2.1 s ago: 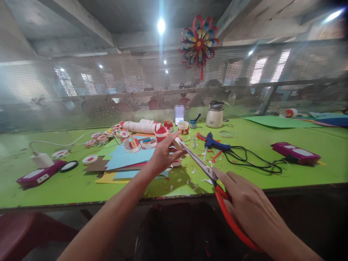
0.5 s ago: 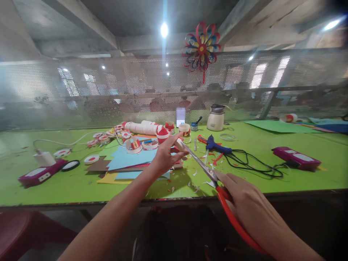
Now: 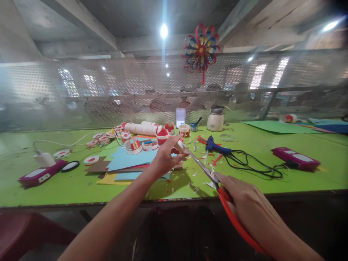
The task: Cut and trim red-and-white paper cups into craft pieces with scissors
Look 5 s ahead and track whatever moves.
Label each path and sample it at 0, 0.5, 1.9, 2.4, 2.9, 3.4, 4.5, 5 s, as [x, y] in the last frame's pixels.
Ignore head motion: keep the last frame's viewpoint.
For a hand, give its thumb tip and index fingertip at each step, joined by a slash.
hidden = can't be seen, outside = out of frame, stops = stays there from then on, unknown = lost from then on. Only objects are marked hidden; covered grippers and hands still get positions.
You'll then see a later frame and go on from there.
scissors with red and yellow handles: [217, 183] [216, 183] [227, 186] [226, 187] [225, 189] [226, 188] [208, 159] [207, 166]
round white paper cup base: [179, 146] [179, 146] [178, 147] [179, 146] [180, 146] [179, 146] [167, 139] [166, 136]
left hand: [186, 155]/[185, 135] [186, 154]/[185, 134] [188, 155]/[181, 142] [187, 154]/[183, 140] [188, 154]/[186, 138] [185, 151]/[184, 139] [176, 144]/[169, 132] [174, 138]/[167, 131]
right hand: [226, 193]/[215, 188] [226, 195]/[211, 178] [229, 196]/[216, 188] [224, 193]/[216, 186] [222, 195]/[214, 187] [222, 194]/[215, 186] [206, 163]/[206, 155] [211, 170]/[206, 162]

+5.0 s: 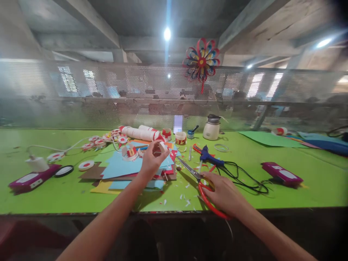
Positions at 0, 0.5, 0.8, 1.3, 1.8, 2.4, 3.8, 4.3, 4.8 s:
scissors with red and yellow handles: [200, 179] [189, 168] [184, 168] stops
round white paper cup base: [162, 149] [175, 155] [173, 160] [174, 163] [171, 161] [179, 133] [174, 145] [177, 146] [176, 149]
left hand: [170, 152]/[163, 143] [183, 157]/[184, 150] [178, 162]/[180, 155] [176, 167]/[179, 157] [174, 164]/[177, 156] [185, 134]/[183, 129] [169, 140]/[176, 142] [174, 143]/[178, 141] [180, 152]/[178, 141]
right hand: [203, 184]/[199, 175] [191, 170]/[192, 166] [186, 172]/[188, 169] [182, 172]/[186, 171] [182, 174]/[186, 171] stops

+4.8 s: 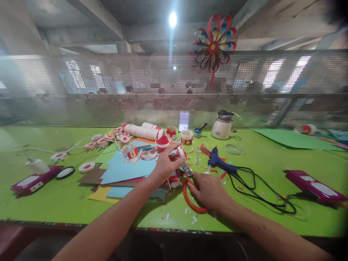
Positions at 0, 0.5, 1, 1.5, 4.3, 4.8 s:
round white paper cup base: [181, 154] [180, 156] [178, 156] [178, 159] [166, 161] [163, 160]
left hand: [186, 158]/[183, 144] [186, 161]/[180, 146] [185, 156]/[180, 148] [182, 153]/[183, 158] [160, 161]/[168, 153] [157, 160]/[166, 155]

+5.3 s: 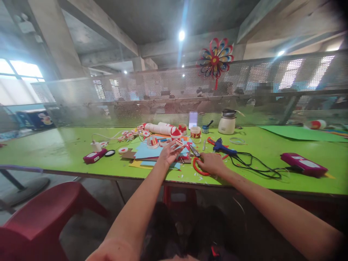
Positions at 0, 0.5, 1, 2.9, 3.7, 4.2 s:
scissors with red and yellow handles: hidden [195, 156] [195, 154] [197, 154] [201, 149] [200, 153]
round white paper cup base: [177, 144] [166, 144] [129, 149] hidden [123, 148] [123, 148]
left hand: [175, 141]/[176, 141] [171, 142]/[167, 139] [137, 151]/[126, 140] unknown

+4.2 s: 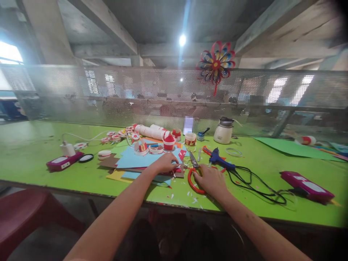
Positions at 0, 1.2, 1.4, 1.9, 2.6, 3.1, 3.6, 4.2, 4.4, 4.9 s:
red-and-white paper cup: [169, 144] [169, 144] [169, 144] [169, 143] [182, 140] [184, 143] [182, 145] [183, 144] [186, 143] [190, 141]
curled red paper piece: [170, 138] [170, 138] [170, 138] [170, 138] [178, 142] [179, 145] [177, 148] [178, 148] [177, 148] [175, 146]
left hand: [178, 165]/[178, 165] [180, 165]/[180, 165] [180, 165]/[180, 165] [180, 166]/[181, 165] [175, 146]/[175, 140] [182, 153]/[183, 150] [175, 144]/[179, 143] [179, 149]/[179, 148] [177, 147]/[176, 147] [177, 151]/[175, 147]
right hand: [196, 172]/[201, 169] [186, 134]/[187, 132] [186, 133]/[187, 130] [170, 142]/[171, 141] [188, 142]/[184, 144] [187, 147]/[184, 147] [185, 151]/[183, 148] [186, 148]/[184, 146] [189, 146]/[187, 143] [194, 143]/[191, 141]

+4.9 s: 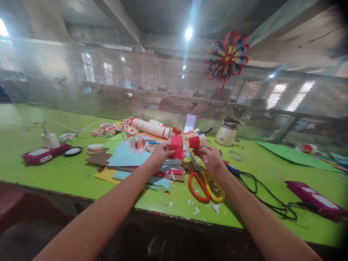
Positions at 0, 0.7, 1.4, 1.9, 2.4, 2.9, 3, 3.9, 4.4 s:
red-and-white paper cup: [192, 141] [191, 143] [191, 145] [193, 146] [195, 148] [195, 150] [195, 151] [193, 149] [188, 144]
curled red paper piece: [177, 146] [151, 128] [147, 136] [143, 141] hidden hidden hidden [141, 141] [141, 141]
left hand: [178, 152]/[176, 147] [148, 136]/[149, 131] [135, 138]/[136, 140] [145, 147]/[144, 144] unknown

